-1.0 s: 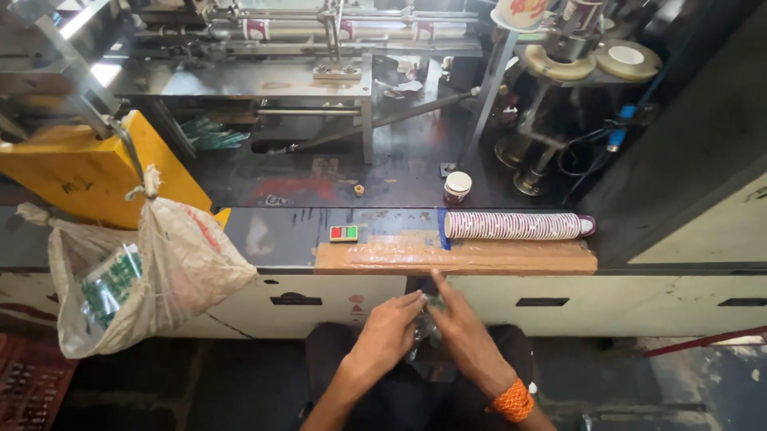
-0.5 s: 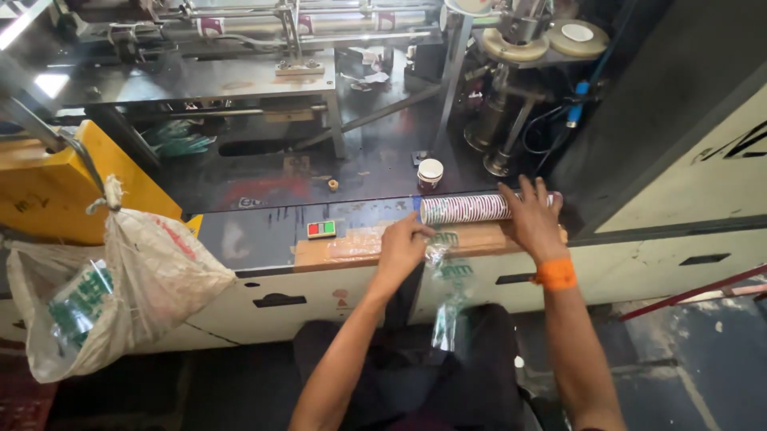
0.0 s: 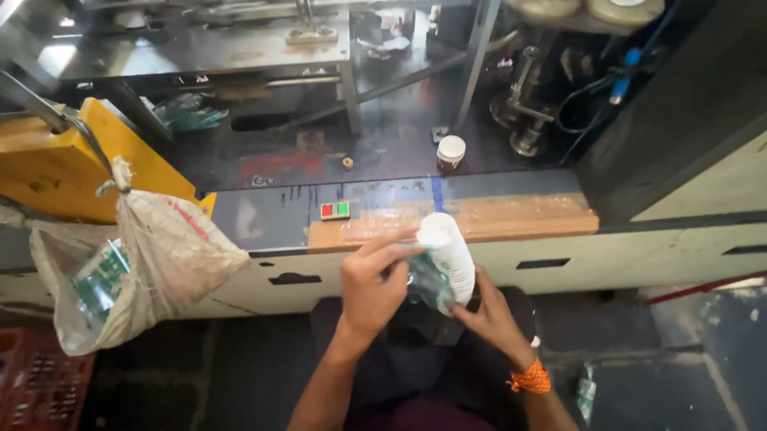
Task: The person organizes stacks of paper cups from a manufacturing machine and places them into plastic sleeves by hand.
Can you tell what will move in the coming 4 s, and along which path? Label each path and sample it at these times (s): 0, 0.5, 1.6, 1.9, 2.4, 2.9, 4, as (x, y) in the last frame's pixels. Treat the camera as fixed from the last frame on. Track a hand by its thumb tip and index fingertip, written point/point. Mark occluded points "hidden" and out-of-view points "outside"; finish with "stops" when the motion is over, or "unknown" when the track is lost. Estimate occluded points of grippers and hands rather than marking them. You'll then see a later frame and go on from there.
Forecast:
stack of paper cups: (451, 259) (471, 256) (442, 319) (442, 329) (455, 359) (427, 273) (457, 344)
clear plastic sleeve with green print: (428, 280) (431, 313) (444, 296) (448, 318) (453, 350) (426, 270) (458, 336)
left hand: (401, 257)/(419, 245) (416, 300)/(417, 263) (447, 323)/(422, 255) (450, 326)/(457, 318) (439, 316)/(436, 301) (418, 270)/(424, 269) (448, 277)/(447, 270)
right hand: (448, 304)/(461, 265) (430, 297)/(437, 256) (428, 296)/(432, 280) (479, 292)/(500, 282) (440, 268)/(433, 260) (428, 295)/(422, 281) (474, 297)/(481, 290)

